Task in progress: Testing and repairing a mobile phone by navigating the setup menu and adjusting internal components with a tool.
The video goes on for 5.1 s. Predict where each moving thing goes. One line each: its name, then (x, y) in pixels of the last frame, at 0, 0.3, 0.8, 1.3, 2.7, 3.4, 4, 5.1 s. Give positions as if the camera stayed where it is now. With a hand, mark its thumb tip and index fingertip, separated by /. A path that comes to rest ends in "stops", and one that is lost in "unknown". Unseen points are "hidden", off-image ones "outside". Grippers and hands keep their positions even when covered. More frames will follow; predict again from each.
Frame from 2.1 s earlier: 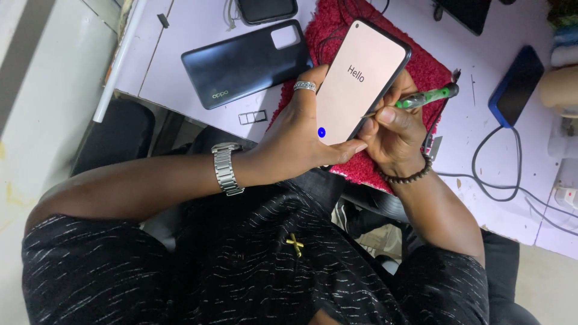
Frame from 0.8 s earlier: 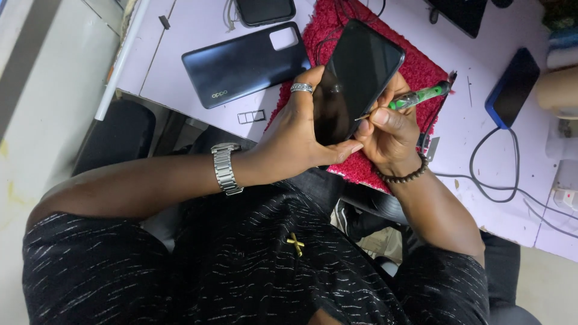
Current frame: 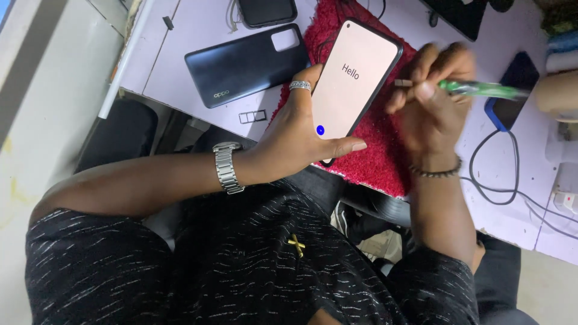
smartphone with back cover removed: (349, 87) (346, 82) (337, 61) (390, 81) (348, 111) (350, 87) (345, 80) (352, 78)
green-handled screwdriver: (470, 88) (396, 68) (401, 57) stops
left hand: (359, 148)/(327, 71) (357, 134)/(327, 66) (332, 109)/(311, 50) (358, 121)/(362, 62) (315, 196)/(296, 169) (302, 158)/(325, 167) (234, 113)/(255, 129) (233, 98)/(241, 116)
right hand: (412, 83)/(432, 81) (395, 95)/(409, 64) (373, 104)/(357, 83) (391, 87)/(386, 51) (335, 142)/(350, 82) (331, 116)/(373, 66) (328, 108)/(357, 65) (344, 115)/(349, 115)

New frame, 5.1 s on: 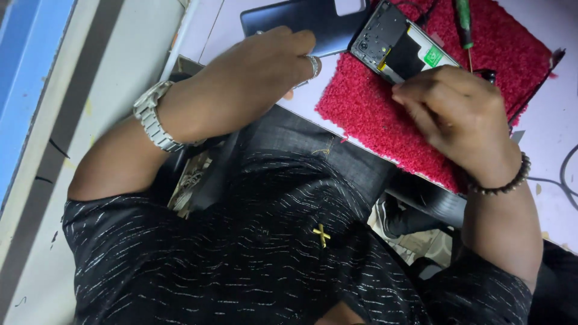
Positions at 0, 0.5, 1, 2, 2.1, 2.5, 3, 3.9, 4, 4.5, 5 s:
smartphone with back cover removed: (411, 56) (411, 56) (411, 56) (441, 41) (458, 29) (521, 30) (500, 38) (485, 35) (488, 31) (486, 37) (471, 39)
small white SIM card: hidden (402, 85) (362, 91) (362, 91) (362, 91) (362, 91) (362, 91) (362, 91) (362, 91) (362, 91) hidden
left hand: (274, 75)/(280, 95) (282, 88)/(294, 79) (308, 57)/(306, 51) (362, 133)/(375, 136) (362, 134)/(375, 135) (360, 138)/(372, 138) (361, 141)/(372, 137) (365, 149)/(369, 140) (364, 147)/(369, 140) (375, 181)/(397, 141) (379, 176)/(399, 138)
right hand: (397, 98)/(402, 98) (394, 93)/(413, 82) (381, 96)/(389, 84) (427, 82)/(486, 7) (455, 81)/(494, 12) (569, 54)/(483, 10) (551, 53)/(470, 12) (490, 107)/(446, 21) (502, 103)/(445, 19) (553, 93)/(441, 26) (554, 93)/(424, 23)

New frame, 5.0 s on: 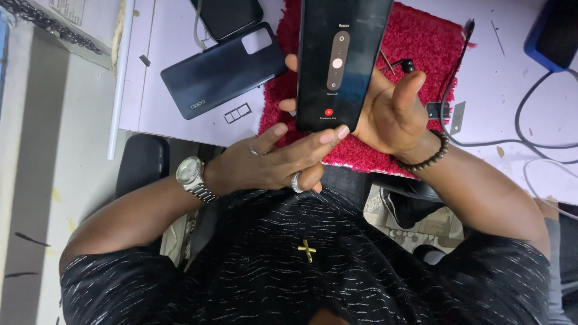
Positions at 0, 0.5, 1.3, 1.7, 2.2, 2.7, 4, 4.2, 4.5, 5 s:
left hand: (331, 183)/(332, 145) (317, 207)/(331, 154) (321, 208)/(304, 156) (321, 204)/(304, 154) (323, 209)/(300, 160) (319, 205)/(298, 159) (327, 196)/(304, 162) (326, 197)/(305, 160) (326, 192)/(305, 159) (327, 179)/(306, 157)
right hand: (421, 80)/(316, 42) (420, 78)/(322, 40) (411, 91)/(315, 51) (411, 89)/(314, 51) (409, 89)/(315, 52) (398, 90)/(316, 52) (355, 130)/(328, 45) (358, 130)/(326, 45) (361, 126)/(328, 51) (357, 112)/(322, 50)

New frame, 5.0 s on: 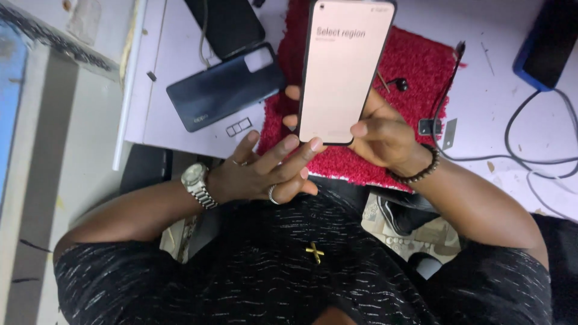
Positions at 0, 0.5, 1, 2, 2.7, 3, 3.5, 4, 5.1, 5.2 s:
left hand: (322, 190)/(303, 169) (322, 179)/(296, 168) (324, 184)/(298, 170) (322, 177)/(298, 165) (317, 169)/(298, 159) (318, 167)/(299, 154) (318, 160)/(297, 155) (314, 165)/(299, 153) (313, 166)/(297, 159) (312, 168)/(297, 159)
right hand: (351, 129)/(319, 70) (346, 141)/(326, 72) (351, 109)/(322, 78) (341, 114)/(321, 69) (339, 114)/(320, 71) (379, 85)/(324, 59) (344, 107)/(321, 66) (341, 112)/(322, 66) (353, 109)/(318, 63) (366, 98)/(320, 60)

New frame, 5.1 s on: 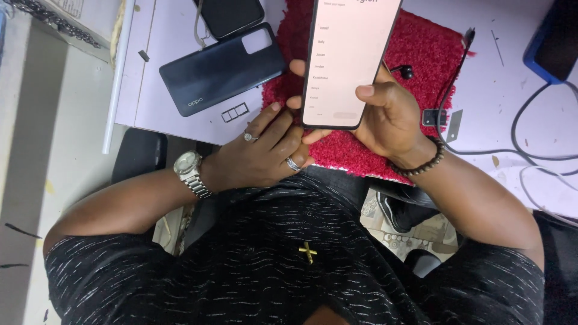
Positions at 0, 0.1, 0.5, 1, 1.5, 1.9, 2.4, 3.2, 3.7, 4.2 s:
left hand: (313, 155)/(296, 147) (311, 157)/(296, 147) (315, 160)/(303, 145) (316, 161)/(301, 146) (315, 159)/(300, 147) (315, 159)/(297, 147) (309, 153)/(298, 151) (316, 148)/(298, 140) (306, 151)/(314, 132) (300, 156)/(314, 133)
right hand: (357, 93)/(321, 45) (371, 81)/(323, 42) (417, 64)/(326, 33) (346, 116)/(333, 40) (425, 63)/(328, 34) (430, 63)/(328, 34) (348, 120)/(335, 43) (352, 105)/(326, 46) (358, 122)/(328, 43) (336, 119)/(333, 44)

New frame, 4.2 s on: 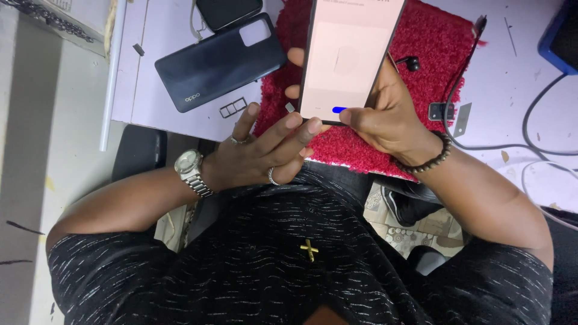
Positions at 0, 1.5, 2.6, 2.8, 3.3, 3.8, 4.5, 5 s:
left hand: (301, 153)/(315, 128) (322, 133)/(306, 132) (323, 129)/(307, 130) (324, 128)/(307, 130) (315, 135)/(305, 129) (324, 128)/(307, 129) (312, 136)/(306, 129) (312, 141)/(306, 130)
right hand: (337, 115)/(334, 36) (414, 62)/(325, 30) (351, 113)/(332, 29) (353, 115)/(334, 28) (342, 119)/(337, 37) (358, 100)/(330, 31) (357, 114)/(336, 28) (356, 114)/(334, 28)

